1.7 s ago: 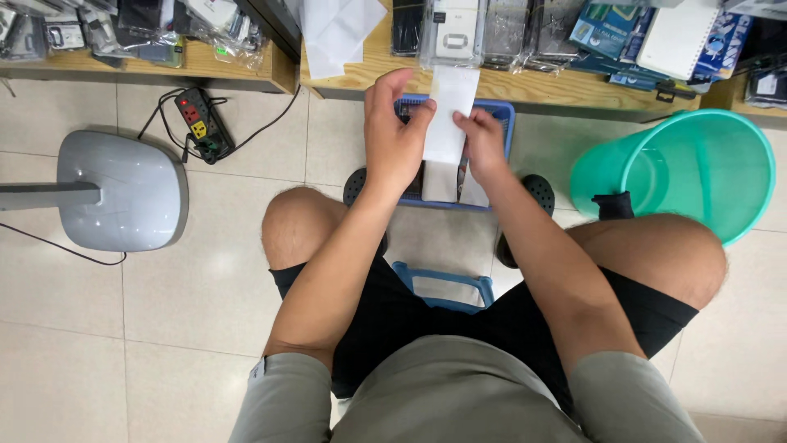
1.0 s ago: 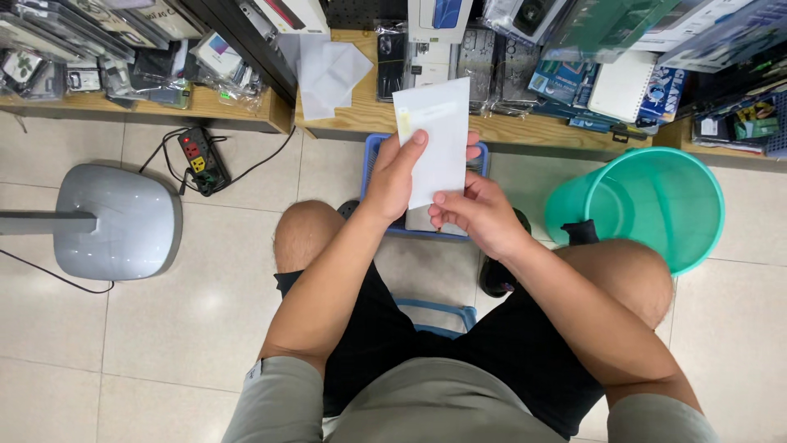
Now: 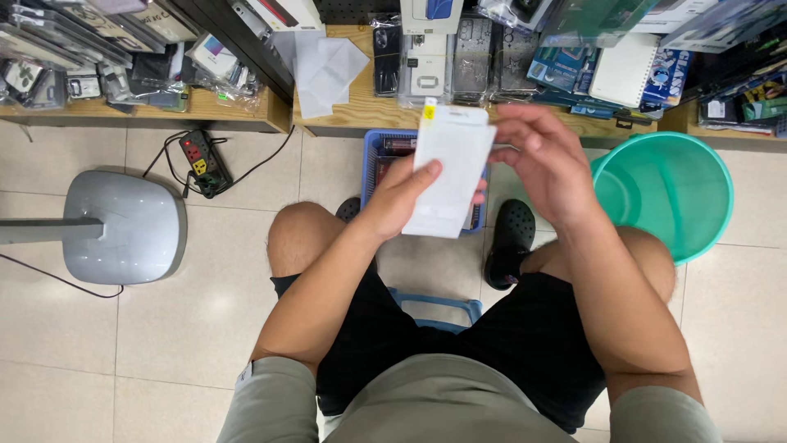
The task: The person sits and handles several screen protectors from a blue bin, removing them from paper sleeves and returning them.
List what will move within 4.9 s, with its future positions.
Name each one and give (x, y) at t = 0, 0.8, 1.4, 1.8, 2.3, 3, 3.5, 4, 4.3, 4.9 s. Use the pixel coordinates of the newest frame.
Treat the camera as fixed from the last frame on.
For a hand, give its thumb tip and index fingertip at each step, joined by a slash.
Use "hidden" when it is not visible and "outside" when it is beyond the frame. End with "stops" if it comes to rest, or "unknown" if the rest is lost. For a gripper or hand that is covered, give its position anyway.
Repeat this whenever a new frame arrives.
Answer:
plain white paper sleeve: (448, 178) (487, 228) (468, 211) (452, 186) (433, 170) (427, 165) (449, 183) (427, 166) (418, 163) (444, 185)
white-framed glass screen protector: (451, 162) (585, 118) (471, 194) (454, 184) (436, 171) (431, 165) (459, 183) (433, 163) (425, 160) (449, 185)
left hand: (450, 162)/(476, 173) (485, 206)/(518, 223) (439, 164)/(505, 186) (428, 149)/(484, 170) (417, 150)/(455, 142) (405, 140)/(459, 144) (440, 160)/(472, 154) (411, 143)/(459, 140) (392, 138)/(452, 137) (420, 166)/(459, 155)
right hand: (529, 142)/(500, 107) (694, 67)/(638, 26) (519, 137)/(468, 116) (490, 198)/(480, 117) (442, 229)/(431, 166) (451, 249)/(434, 190) (450, 225)/(444, 151) (437, 270)/(416, 214) (437, 281)/(415, 230) (471, 203)/(469, 132)

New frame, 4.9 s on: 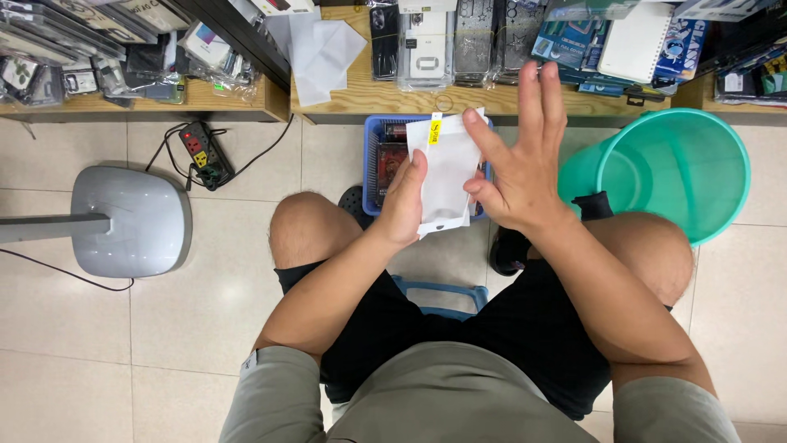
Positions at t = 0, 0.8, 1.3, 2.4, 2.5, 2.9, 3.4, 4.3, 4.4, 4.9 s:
plain white paper sleeve: (444, 172) (399, 145) (424, 134) (402, 132) (410, 136) (418, 140) (424, 142) (435, 127) (442, 127) (469, 143)
white-framed glass screen protector: (449, 172) (405, 141) (443, 151) (534, 103) (533, 105) (534, 103) (528, 102) (562, 94) (582, 93) (539, 103)
left hand: (417, 153)/(459, 140) (365, 116)/(427, 108) (440, 135)/(444, 117) (388, 116)/(401, 104) (398, 118)/(414, 106) (406, 117)/(427, 122) (413, 119)/(432, 128) (428, 131)/(435, 130) (434, 138)/(437, 124) (450, 152)/(461, 138)
right hand: (471, 191)/(467, 116) (430, 247)/(415, 187) (434, 192)/(467, 124) (564, 132)/(512, 79) (559, 126)/(511, 83) (573, 112)/(514, 88) (571, 109)/(513, 82) (579, 126)/(556, 60) (583, 126)/(584, 47) (522, 128)/(592, 55)

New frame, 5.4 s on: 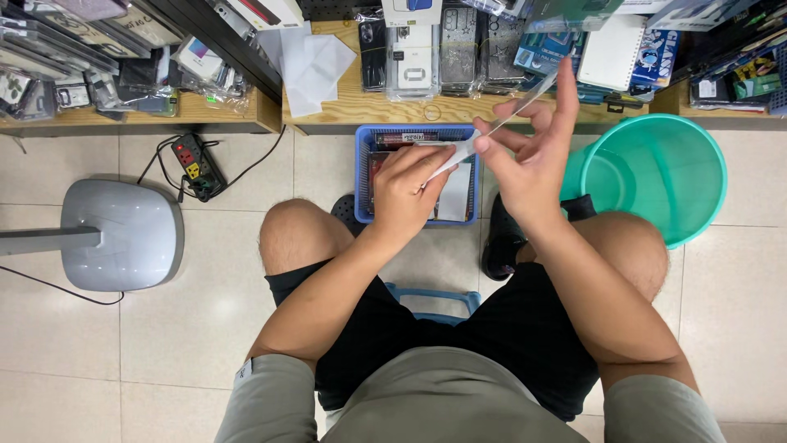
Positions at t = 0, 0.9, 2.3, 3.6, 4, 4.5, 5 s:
plain white paper sleeve: (449, 160) hidden (384, 192) (432, 133) (449, 190) (442, 181) (444, 194)
white-framed glass screen protector: (514, 113) (466, 136) hidden hidden hidden hidden hidden
white paper sleeve with handwriting: (416, 196) (416, 196) (416, 196) (416, 196) (416, 196) (416, 196) (410, 174)
left hand: (454, 162)/(454, 149) (457, 166)/(455, 177) (410, 130)/(411, 138) (417, 115)/(402, 97) (407, 128)/(403, 112) (409, 130)/(407, 116) (395, 135)/(391, 119)
right hand: (480, 133)/(568, 70) (489, 134)/(479, 121) (513, 108)/(505, 97) (471, 125)/(470, 117) (469, 194)/(472, 189) (461, 190)/(480, 182) (418, 202)/(438, 194)

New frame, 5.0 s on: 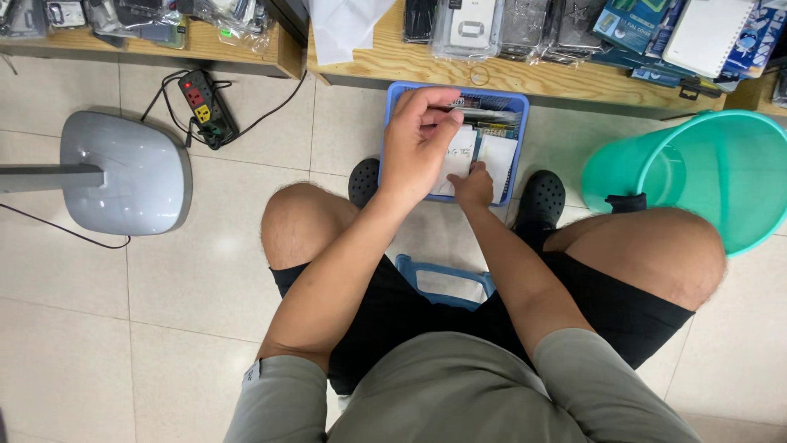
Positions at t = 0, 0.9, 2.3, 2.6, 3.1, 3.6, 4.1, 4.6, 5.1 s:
white paper sleeve with handwriting: (457, 156) (583, 207) (584, 241) (586, 246) (590, 228) (592, 237) (561, 213) (526, 201) (570, 231)
white-framed glass screen protector: hidden hidden (554, 138) (622, 126) (588, 137) (537, 178) (512, 154) (485, 136) (536, 177)
left hand: (457, 115)/(455, 95) (496, 117)/(574, 132) (516, 161)/(561, 188) (527, 181)/(560, 201) (519, 155)/(568, 175) (506, 166)/(555, 168) (474, 152)/(528, 152) (446, 123)/(512, 129) (521, 174)/(543, 157)
right hand: (448, 177)/(471, 170) (513, 165)/(503, 168) (592, 138)/(590, 144) (715, 90)/(716, 101) (670, 94)/(672, 103) (644, 175)/(662, 90) (536, 222)/(537, 144) (474, 274)/(462, 224) (542, 231)/(550, 148)

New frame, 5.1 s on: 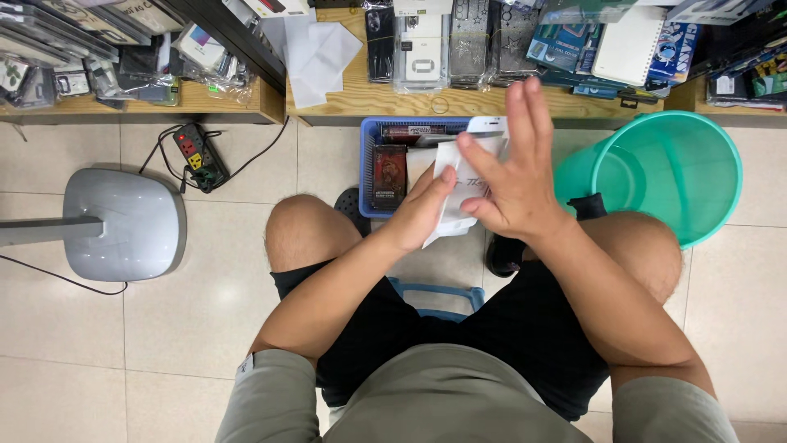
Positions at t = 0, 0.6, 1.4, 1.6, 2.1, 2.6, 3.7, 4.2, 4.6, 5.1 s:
white paper sleeve with handwriting: (457, 191) (428, 170) (436, 180) (445, 186) (450, 185) (447, 160) (457, 186) (440, 180) (417, 167) (426, 173)
white-framed glass screen protector: (470, 172) (435, 147) (444, 161) (452, 168) (459, 172) (504, 146) (470, 164) (447, 167) (423, 159) (432, 166)
left hand: (452, 169)/(478, 157) (398, 141)/(459, 136) (406, 148)/(472, 159) (418, 155)/(483, 176) (430, 169)/(477, 172) (459, 169)/(452, 130) (443, 144)/(494, 155) (438, 136)/(472, 133) (392, 121)/(449, 123) (409, 138)/(457, 147)
right hand: (469, 212)/(460, 139) (428, 267)/(404, 202) (478, 212)/(462, 142) (498, 185)/(487, 108) (493, 182)/(502, 95) (548, 119)/(529, 61) (511, 107)/(484, 88) (448, 205)/(431, 131) (419, 249)/(398, 188) (457, 219)/(446, 150)

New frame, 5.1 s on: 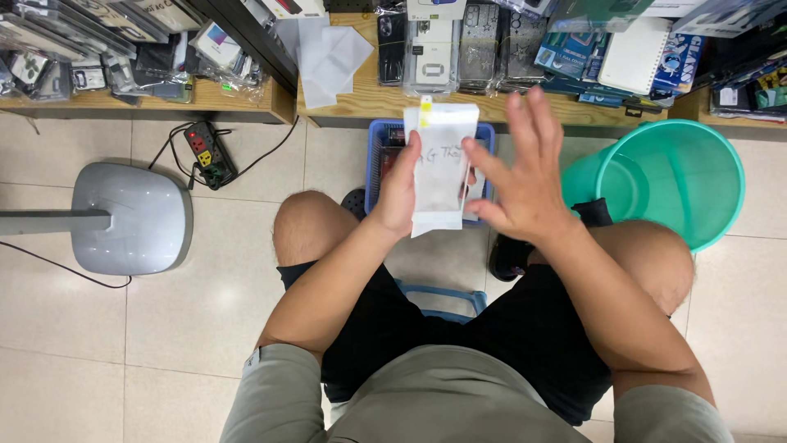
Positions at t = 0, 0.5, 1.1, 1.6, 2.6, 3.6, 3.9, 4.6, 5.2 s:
white paper sleeve with handwriting: (437, 169) (425, 163) (402, 148) (401, 147) (461, 151) (456, 146) (461, 153) (474, 182) (466, 191)
white-framed glass screen protector: (443, 162) (433, 157) (407, 138) (406, 136) (488, 161) (570, 125) (554, 112) (508, 133) (489, 140)
left hand: (421, 134)/(467, 145) (403, 126)/(452, 136) (372, 119)/(429, 120) (370, 116)/(429, 115) (462, 156)/(473, 122) (457, 153)/(457, 139) (460, 156)/(467, 141) (479, 167)/(466, 186) (481, 165)/(480, 175)
right hand: (466, 212)/(458, 144) (449, 225)/(434, 161) (427, 252)/(410, 196) (433, 248)/(414, 192) (504, 148)/(507, 105) (655, 98)/(619, 58) (635, 87)/(618, 70) (559, 107)/(551, 80) (521, 126)/(513, 114)

